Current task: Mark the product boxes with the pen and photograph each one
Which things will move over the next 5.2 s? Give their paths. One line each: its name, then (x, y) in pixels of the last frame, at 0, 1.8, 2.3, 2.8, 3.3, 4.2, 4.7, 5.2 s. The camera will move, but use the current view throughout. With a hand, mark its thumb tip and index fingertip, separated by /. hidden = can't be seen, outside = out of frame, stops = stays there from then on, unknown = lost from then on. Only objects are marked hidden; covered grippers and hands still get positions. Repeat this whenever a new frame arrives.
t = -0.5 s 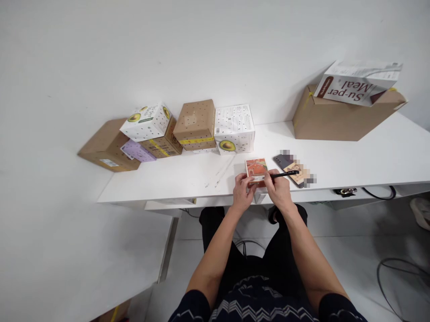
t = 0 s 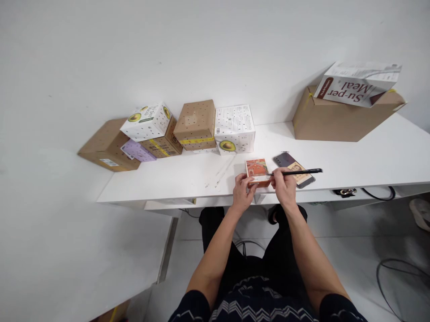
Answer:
small orange box: (257, 172) (257, 168) (257, 169) (258, 171) (259, 172) (276, 150) (289, 123) (289, 123)
black pen: (296, 173) (275, 171) stops
smartphone with patterned case: (294, 169) (275, 201) (268, 199) (280, 194) (296, 168) (315, 171) stops
white dotted avocado Super Meal box: (235, 130) (235, 130) (235, 130) (235, 130) (235, 130) (235, 130) (235, 130) (236, 139)
right hand: (277, 169)/(274, 175) (283, 190)/(259, 187) (274, 187)/(252, 181) (288, 181)/(266, 178) (288, 169)/(295, 159) (274, 161)/(282, 145) (267, 137)/(270, 133) unknown

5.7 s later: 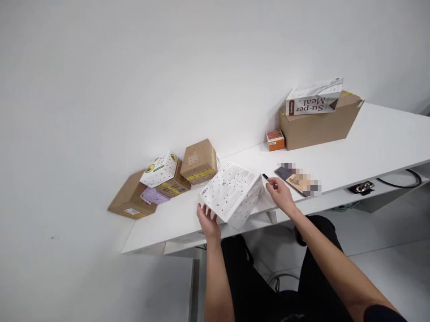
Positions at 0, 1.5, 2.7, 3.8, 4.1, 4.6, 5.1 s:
black pen: (270, 182) (294, 175) (297, 189) (314, 148) (275, 148) (268, 148) (265, 151)
white dotted avocado Super Meal box: (232, 195) (252, 186) (251, 180) (253, 181) (252, 182) (251, 177) (250, 177)
left hand: (198, 207)/(201, 201) (221, 190)/(227, 186) unknown
right hand: (266, 186)/(266, 182) (284, 173)/(281, 177) (283, 186)/(284, 182) (315, 136)/(297, 145) (264, 151)/(267, 152) (257, 157)/(256, 159) (255, 158)/(254, 162)

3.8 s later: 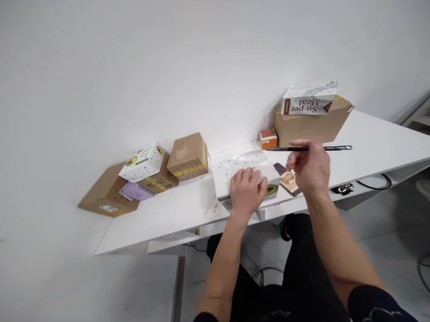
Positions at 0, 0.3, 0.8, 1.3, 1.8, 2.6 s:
black pen: (310, 148) (271, 147) (264, 148) (261, 151) (269, 146) hidden
right hand: (311, 137)/(292, 145) (258, 149)/(261, 150) (250, 155)/(249, 157) (248, 156)/(247, 160) (253, 148)/(253, 153) (274, 182)/(272, 180)

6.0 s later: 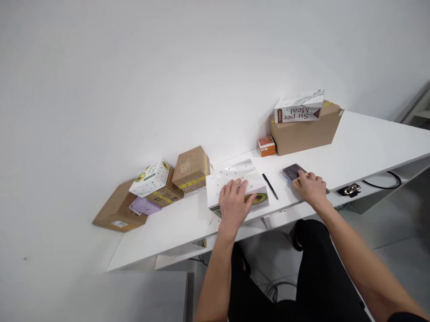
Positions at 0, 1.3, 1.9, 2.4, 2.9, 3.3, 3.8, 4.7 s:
white dotted avocado Super Meal box: (236, 188) (243, 148) stops
brown dotted box with yellow tape: (191, 169) (191, 169) (193, 168) (231, 192) (240, 191) (243, 193) (239, 191) (248, 198)
left hand: (254, 194)/(247, 181) (245, 157)/(236, 143) (184, 170)/(177, 186) (208, 203)/(201, 194) (219, 201)/(205, 189) (230, 216)/(208, 190) (217, 207)/(216, 198) (218, 225)/(221, 219)
right hand: (296, 181)/(300, 172) (276, 186)/(276, 185) (276, 187)/(276, 186) (277, 187)/(276, 185) (277, 186)/(276, 184) (276, 185)/(276, 182) (267, 183)/(266, 183) (283, 213)/(276, 206)

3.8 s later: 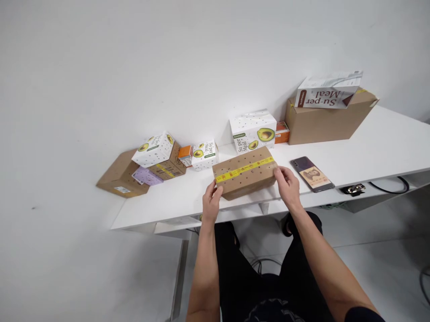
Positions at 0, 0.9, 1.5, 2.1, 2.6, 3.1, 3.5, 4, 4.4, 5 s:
black pen: (283, 174) (284, 177) (284, 177) (284, 177) (298, 162) (319, 136) (274, 146) (265, 152) (265, 152) (280, 162)
brown dotted box with yellow tape: (245, 174) (252, 182) (252, 182) (248, 177) stops
left hand: (221, 186)/(219, 178) (219, 203)/(222, 198) (222, 196)/(224, 193) (229, 202)/(224, 195) (221, 202)/(215, 194) (244, 187)/(250, 179) (251, 175)/(254, 171) stops
right hand: (276, 169)/(273, 170) (284, 201)/(278, 194) (285, 186)/(281, 184) (279, 191)/(276, 185) (285, 179)/(284, 178) (298, 139)/(297, 140) (258, 152)/(260, 154) (254, 157)/(257, 165) (254, 157)/(255, 162) (281, 172)/(284, 172)

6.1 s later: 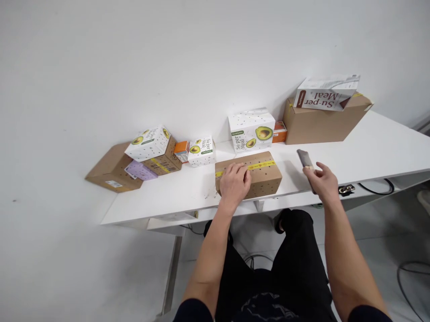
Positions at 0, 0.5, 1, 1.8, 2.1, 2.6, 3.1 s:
smartphone with patterned case: (308, 170) hidden hidden hidden hidden (316, 172) (304, 169)
left hand: (246, 171)/(249, 168) (240, 175)/(244, 168) (236, 177)/(239, 168) (236, 177)/(240, 168) (237, 179)/(239, 168) (239, 174)/(239, 167) (239, 173)/(237, 162)
right hand: (304, 168)/(313, 163) (272, 183)/(245, 184) (270, 173)/(244, 173) (266, 176)/(241, 173) (265, 175)/(243, 173) (320, 167)/(319, 161) (297, 173)/(303, 166)

